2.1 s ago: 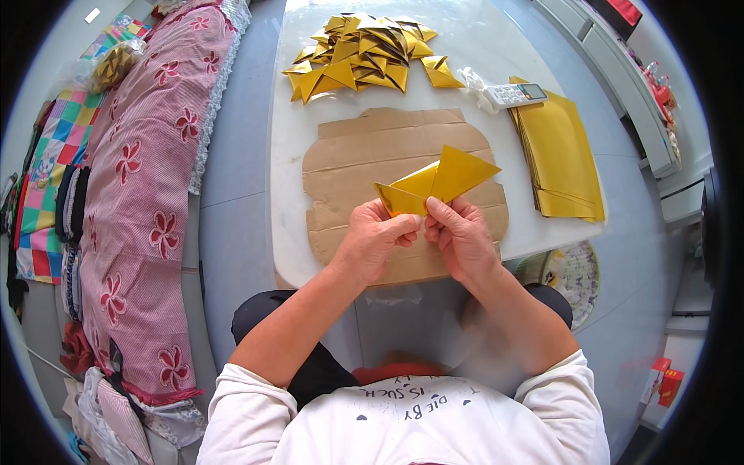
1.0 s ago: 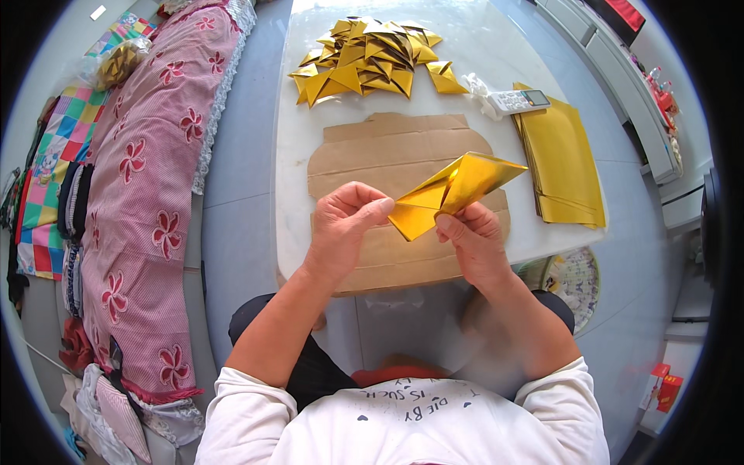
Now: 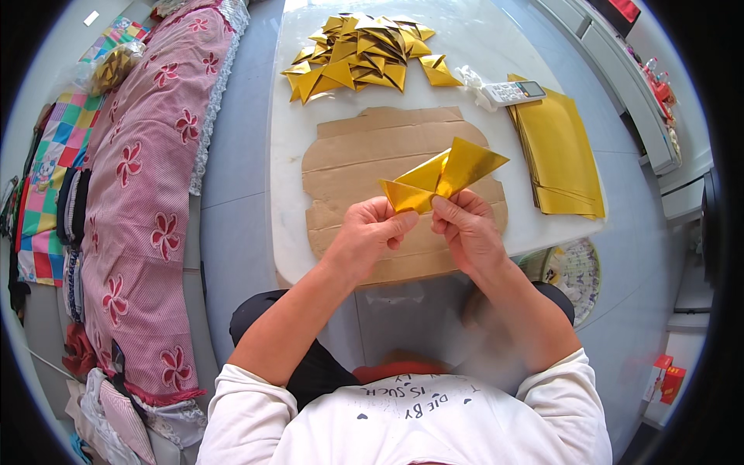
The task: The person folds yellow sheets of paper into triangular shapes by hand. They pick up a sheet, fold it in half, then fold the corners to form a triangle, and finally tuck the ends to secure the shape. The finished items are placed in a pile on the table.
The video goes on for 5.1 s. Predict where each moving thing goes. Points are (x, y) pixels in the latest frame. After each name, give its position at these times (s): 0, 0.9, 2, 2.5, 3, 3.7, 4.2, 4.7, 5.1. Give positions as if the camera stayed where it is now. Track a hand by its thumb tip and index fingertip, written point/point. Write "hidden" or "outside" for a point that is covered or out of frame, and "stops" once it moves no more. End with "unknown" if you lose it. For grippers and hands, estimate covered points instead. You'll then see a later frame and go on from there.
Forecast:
folded gold paper piece: (442, 178) (435, 186) (452, 174) (409, 239) (409, 228) (422, 206) (432, 201) (417, 218) (405, 203)
left hand: (414, 215)/(412, 215) (380, 186)/(376, 199) (414, 210)/(415, 224) (408, 215)/(416, 215) (408, 213)/(414, 207) (416, 230)/(415, 216) (410, 231)/(416, 194) (423, 221)/(427, 214) (410, 205)/(413, 197)
right hand: (438, 200)/(439, 200) (431, 207)/(431, 206) (444, 196)/(446, 198) (433, 226)/(430, 217) (438, 196)/(429, 211) (439, 196)/(440, 206) (450, 186)/(448, 198) (432, 204)/(433, 216) (419, 221)/(419, 232)

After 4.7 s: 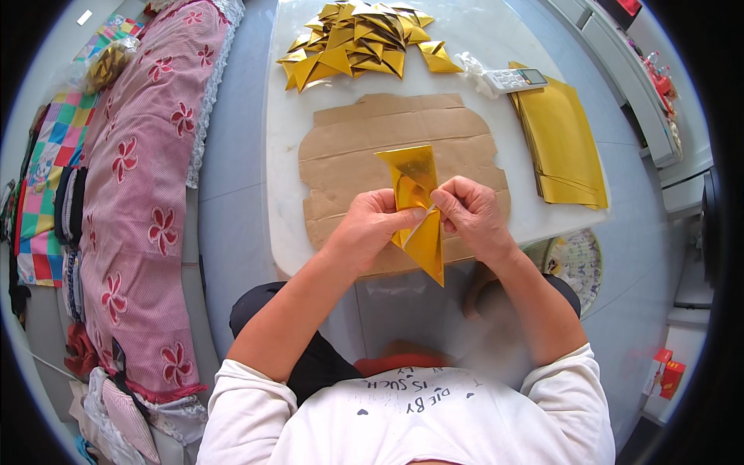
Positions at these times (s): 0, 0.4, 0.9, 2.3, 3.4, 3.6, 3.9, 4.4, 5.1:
folded gold paper piece: (417, 207) (405, 191) (363, 159) (442, 197) (424, 152) (426, 153) (432, 159) (432, 158) (446, 159)
left hand: (424, 210)/(428, 203) (410, 194)/(413, 186) (369, 163)/(372, 156) (420, 234)/(438, 205) (412, 200)/(420, 190) (419, 205)/(424, 195) (422, 210)/(427, 201) (418, 196)/(416, 195) (424, 207)/(410, 178)
right hand: (433, 192)/(434, 205) (420, 210)/(420, 221) (429, 220)/(433, 231) (457, 181)/(456, 192) (462, 184)/(453, 182) (461, 178)/(456, 182) (461, 177)/(458, 186) (456, 177)/(453, 187) (444, 193)/(442, 186)

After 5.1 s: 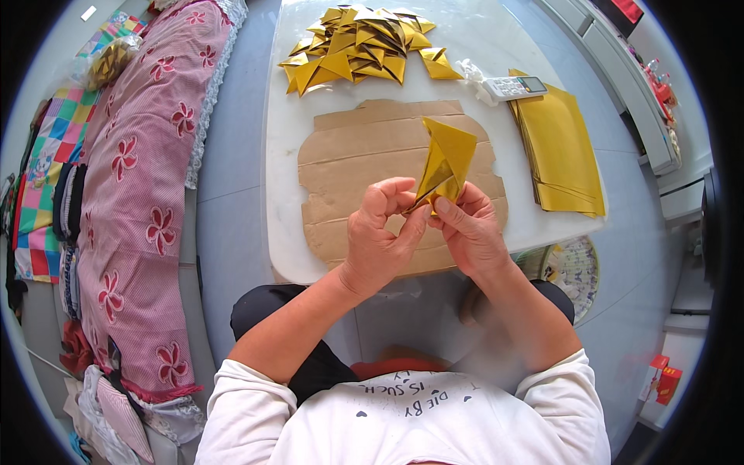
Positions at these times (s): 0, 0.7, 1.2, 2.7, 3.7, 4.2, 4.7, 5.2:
folded gold paper piece: (445, 166) (442, 170) (437, 173) (421, 160) (433, 169) stops
left hand: (422, 213)/(409, 184) (419, 217)/(397, 167) (418, 205)/(421, 212) (405, 190)/(408, 198) (419, 198)/(419, 206) stops
right hand: (443, 199)/(440, 192) (439, 206)/(432, 190) (436, 204)/(430, 192) (443, 208)/(444, 194) (428, 213)/(423, 208) (433, 213)/(433, 215) (437, 212)/(441, 214) (441, 210)/(442, 213)

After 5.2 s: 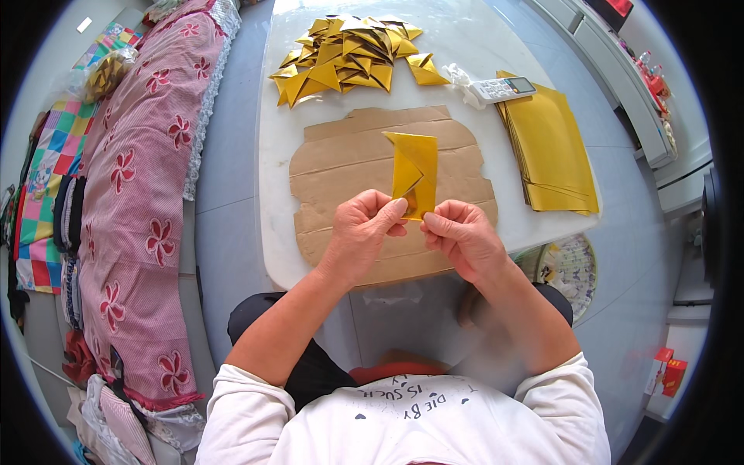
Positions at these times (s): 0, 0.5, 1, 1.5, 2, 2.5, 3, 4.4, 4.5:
folded gold paper piece: (414, 176) (432, 176) (432, 176) (432, 176) (415, 179) (423, 181) (414, 180) (358, 68) (358, 68)
left hand: (402, 200)/(402, 210) (415, 220)/(413, 224) (410, 224)/(403, 226) (394, 214)/(396, 218) (405, 216)/(403, 221) (411, 217)/(409, 222) (405, 219)/(404, 221) (354, 165)/(354, 164) (359, 174)/(359, 172)
right hand: (429, 215)/(430, 218) (429, 221)/(425, 210) (428, 224)/(423, 213) (431, 219)/(427, 208) (420, 226)/(414, 218) (418, 228)/(410, 218) (420, 226)/(410, 216) (531, 164)/(538, 164) (531, 171)/(542, 171)

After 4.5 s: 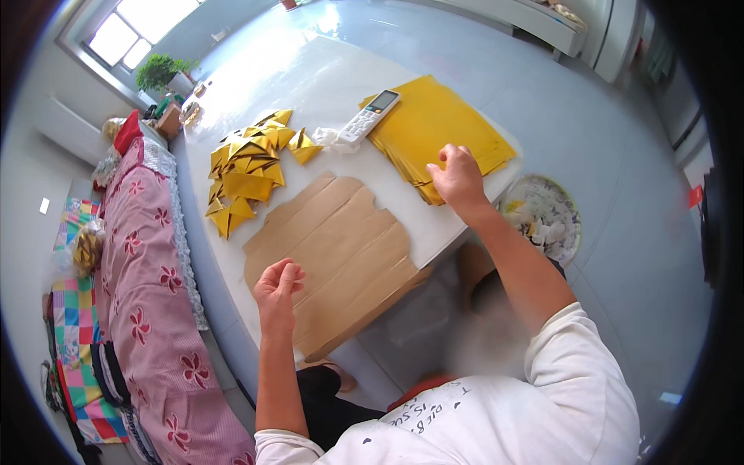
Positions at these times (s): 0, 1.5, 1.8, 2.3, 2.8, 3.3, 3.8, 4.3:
gold paper sheet with white back: (439, 130) (432, 119) (430, 107) (439, 100) (328, 168) (304, 241) (268, 248) (312, 248)
right hand: (427, 169)/(440, 160) (451, 149)/(443, 143) (453, 129)/(450, 124) (477, 102)/(477, 97) (375, 194)/(368, 188) (345, 281)/(335, 277) (333, 275)/(311, 255) (347, 282)/(340, 269)

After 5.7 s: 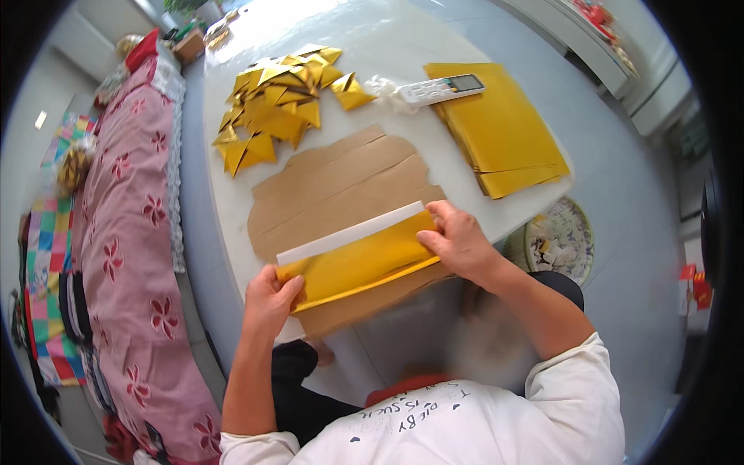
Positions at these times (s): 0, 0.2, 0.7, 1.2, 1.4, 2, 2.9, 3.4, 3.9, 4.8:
left hand: (300, 277)/(295, 277) (301, 280)/(293, 271) (300, 286)/(278, 265) (298, 287)/(271, 263) (296, 287)/(268, 262) (291, 291)/(266, 264) (290, 293)/(262, 266) (289, 294)/(262, 267) (289, 293)/(261, 266) (287, 288)/(258, 261)
right hand: (421, 235)/(428, 215) (427, 238)/(438, 206) (433, 231)/(445, 191) (428, 232)/(446, 189) (426, 232)/(445, 190) (422, 236)/(445, 194) (432, 243)/(425, 226) (431, 243)/(425, 220) (431, 243)/(425, 220) (440, 251)/(426, 222)

